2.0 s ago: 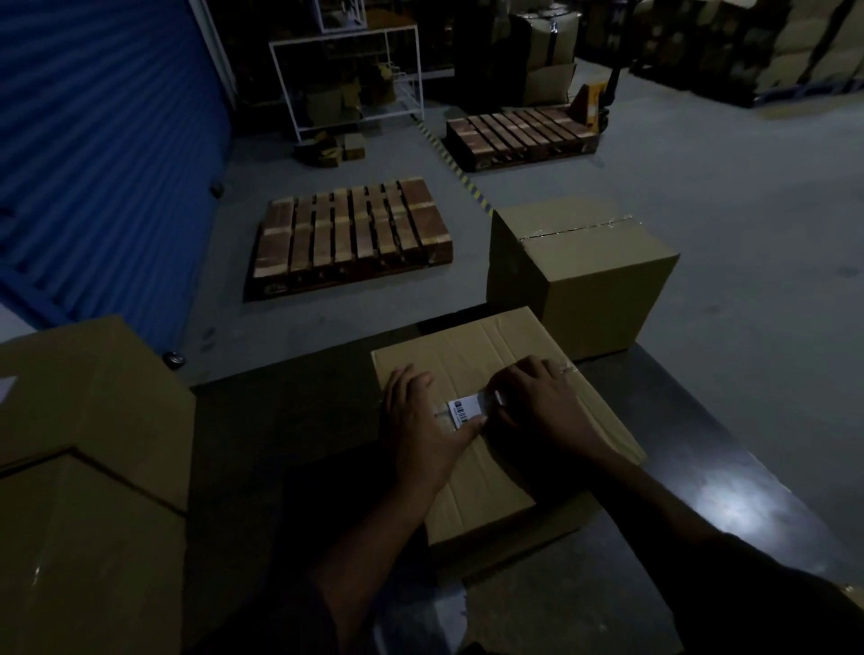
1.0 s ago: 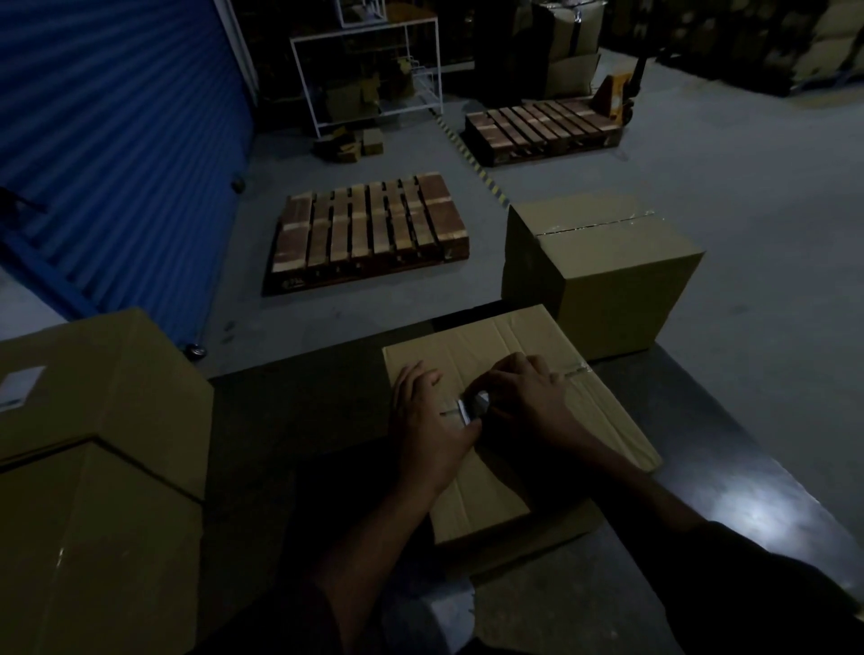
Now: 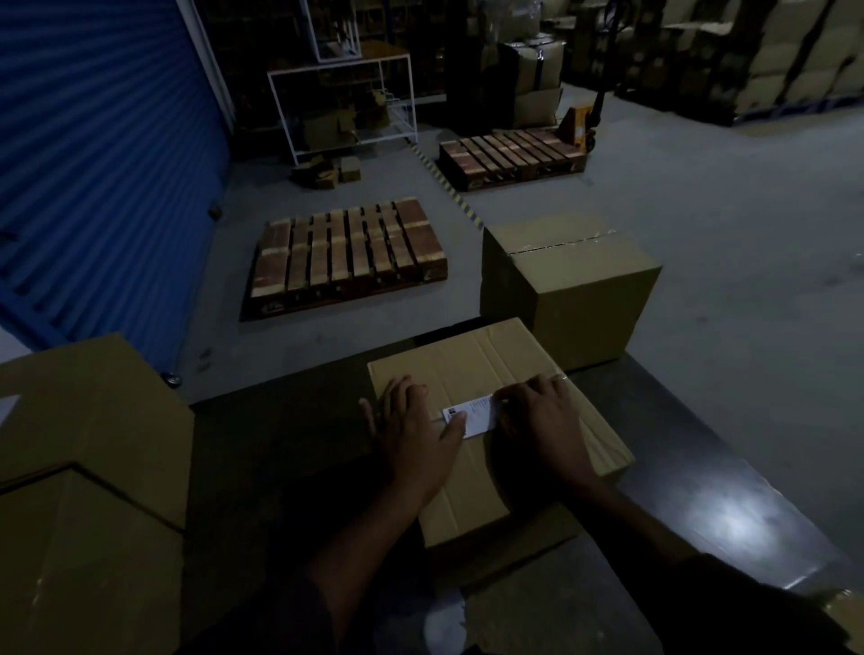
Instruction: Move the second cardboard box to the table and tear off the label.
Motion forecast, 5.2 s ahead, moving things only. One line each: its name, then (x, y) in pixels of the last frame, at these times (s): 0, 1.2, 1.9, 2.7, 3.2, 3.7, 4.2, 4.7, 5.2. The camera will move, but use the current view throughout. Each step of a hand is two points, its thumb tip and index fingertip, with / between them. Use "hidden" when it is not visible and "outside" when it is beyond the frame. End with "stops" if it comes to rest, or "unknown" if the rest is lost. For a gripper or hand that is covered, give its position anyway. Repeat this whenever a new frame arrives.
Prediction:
taped cardboard box: (494, 443) (455, 454) (453, 455) (469, 467) (469, 464) (468, 459) (442, 483) stops
white barcode label: (470, 416) (458, 439) (461, 437) (465, 433) (467, 435) (468, 433) (454, 431) stops
left hand: (459, 402)/(426, 379) (464, 418)/(388, 365) (462, 417)/(388, 367) (461, 418)/(381, 362) (459, 420)/(393, 371) (466, 421)/(420, 339) (448, 418)/(369, 376) stops
right hand: (495, 413)/(501, 392) (470, 418)/(477, 411) (499, 424)/(505, 409) (473, 419)/(475, 395) (476, 415)/(477, 397) (474, 458)/(486, 427) (458, 427)/(459, 402) (465, 420)/(469, 408) (475, 425)/(483, 413)

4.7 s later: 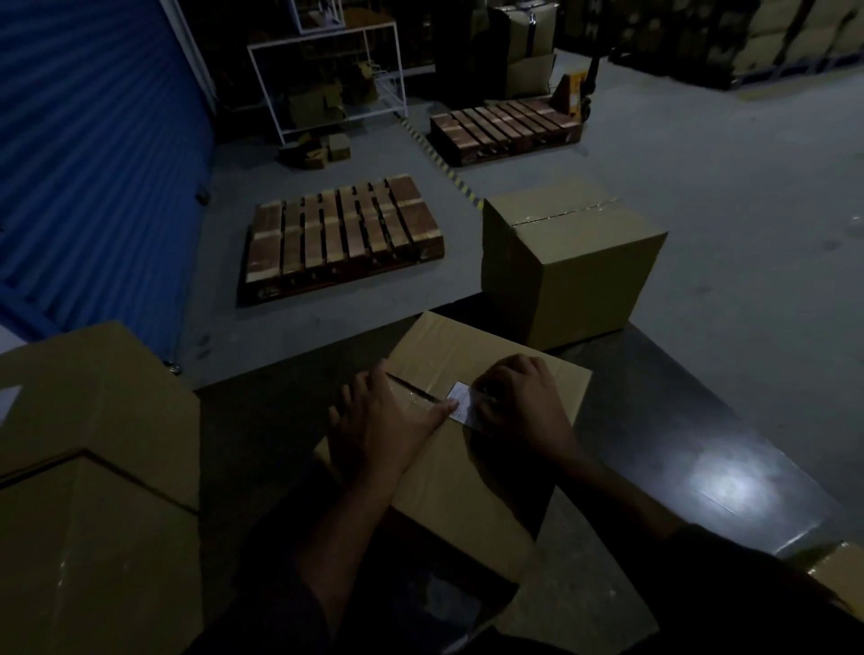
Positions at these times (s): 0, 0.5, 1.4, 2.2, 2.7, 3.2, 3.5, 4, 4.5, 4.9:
white barcode label: (466, 405) (468, 405) (457, 400) (453, 401) (444, 398) (440, 396) (441, 398) (454, 402) stops
left hand: (458, 393)/(379, 353) (458, 391)/(379, 352) (438, 401)/(365, 373) (458, 397)/(392, 360) (450, 398)/(392, 357) (448, 399)/(393, 357) (449, 399)/(394, 356) (459, 397)/(396, 360) (460, 399)/(397, 361) (448, 387)/(373, 355)
right hand: (475, 393)/(479, 381) (486, 397)/(493, 385) (487, 394)/(491, 378) (477, 399)/(483, 375) (447, 401)/(446, 369) (444, 391)/(434, 367) (447, 386)/(439, 375) (471, 398)/(474, 377) (489, 396)/(491, 377) (480, 418)/(490, 389)

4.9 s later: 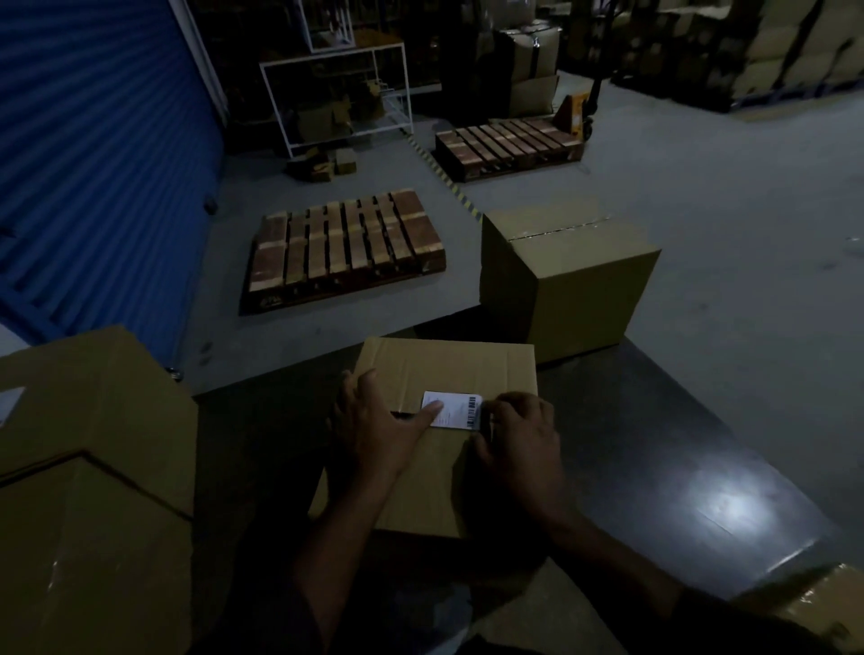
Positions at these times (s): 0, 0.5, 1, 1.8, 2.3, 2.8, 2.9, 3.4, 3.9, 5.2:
taped cardboard box: (440, 451) (460, 467) (465, 459) (446, 463) (447, 465) (447, 464) (448, 463) (442, 467) (432, 460) (590, 512)
white barcode label: (452, 411) (452, 415) (456, 413) (442, 406) (442, 409) (437, 406) (437, 405) (483, 386) (620, 457) hidden
left hand: (442, 397)/(369, 364) (438, 413)/(352, 358) (458, 409)/(388, 343) (448, 414)/(372, 365) (449, 414)/(370, 365) (448, 414)/(375, 365) (445, 409)/(377, 364) (402, 400)/(383, 376) (533, 440)/(528, 406) outside
right hand: (472, 427)/(483, 399) (477, 402)/(480, 388) (486, 421)/(491, 404) (467, 406)/(469, 396) (457, 387)/(454, 365) (461, 354)/(458, 367) (458, 364)/(453, 362) (498, 379)/(493, 384) (641, 475)/(633, 469) outside

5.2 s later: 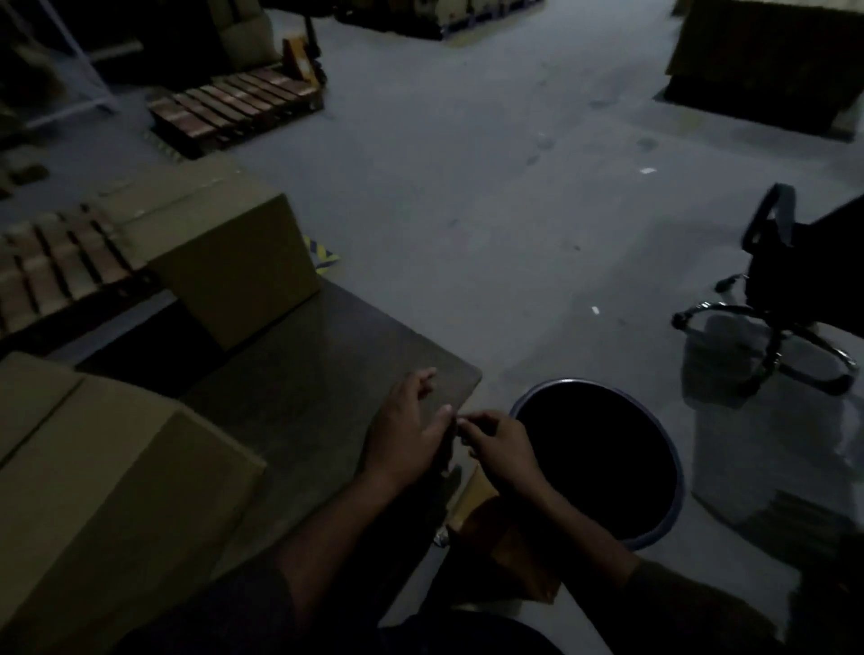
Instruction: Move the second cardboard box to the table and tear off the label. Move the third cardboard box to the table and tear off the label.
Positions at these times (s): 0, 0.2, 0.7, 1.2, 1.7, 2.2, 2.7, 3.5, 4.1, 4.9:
taped cardboard box: (101, 500) (101, 500) outside outside outside outside (28, 307) (17, 299) stops
left hand: (447, 401)/(433, 364) (329, 377)/(311, 345) outside outside outside outside outside outside unknown
right hand: (458, 416)/(452, 418) (332, 389)/(327, 398) (36, 474)/(52, 420) outside (84, 405)/(117, 367) (88, 384)/(65, 338) (102, 318)/(89, 278) outside outside unknown

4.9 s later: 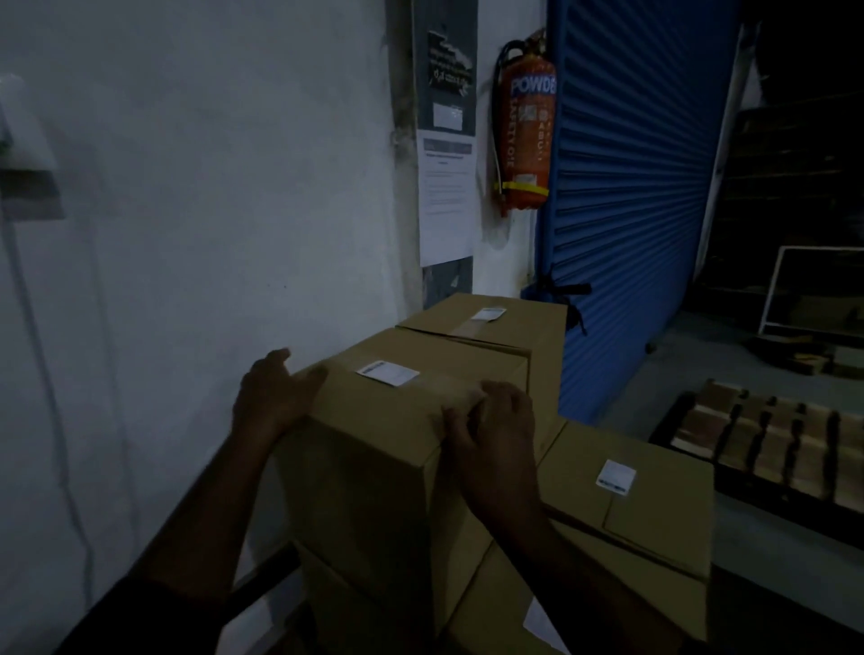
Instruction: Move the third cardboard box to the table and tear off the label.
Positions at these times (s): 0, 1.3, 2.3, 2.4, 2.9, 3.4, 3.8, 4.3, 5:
white barcode label: (387, 373) outside outside outside outside outside outside outside outside
left hand: (329, 358)/(289, 346) outside unknown

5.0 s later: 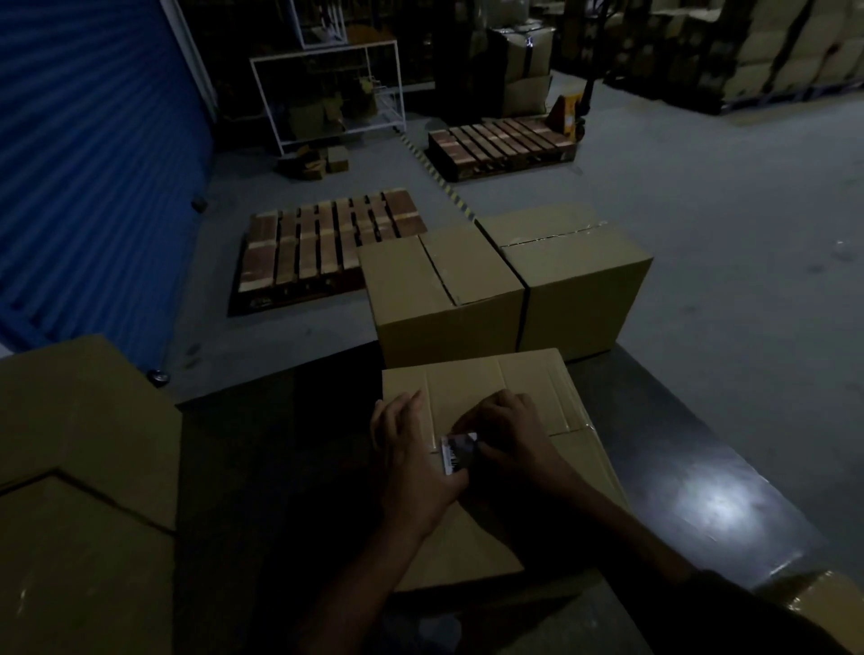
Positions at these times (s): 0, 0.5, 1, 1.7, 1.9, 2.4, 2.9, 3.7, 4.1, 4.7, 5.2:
taped cardboard box: (497, 473) (504, 478) (523, 477) (522, 479) (522, 480) (524, 477) (516, 472) stops
white barcode label: (459, 452) (480, 446) (521, 460) (517, 461) (519, 461) (524, 459) (518, 452) stops
left hand: (472, 451)/(417, 388) (489, 435)/(451, 339) (518, 452)/(442, 369) (519, 454)/(447, 377) (517, 454)/(447, 377) (519, 450)/(447, 374) (480, 441)/(401, 388) (519, 442)/(439, 374) stops
right hand: (464, 434)/(457, 422) (522, 509)/(530, 457) (543, 436)/(544, 423) (533, 445)/(539, 428) (541, 446)/(548, 434) (555, 461)/(568, 447) (549, 422)/(545, 407) (530, 438)/(532, 413) (530, 445)/(535, 413) (531, 433)/(537, 417) (534, 430)/(542, 419)

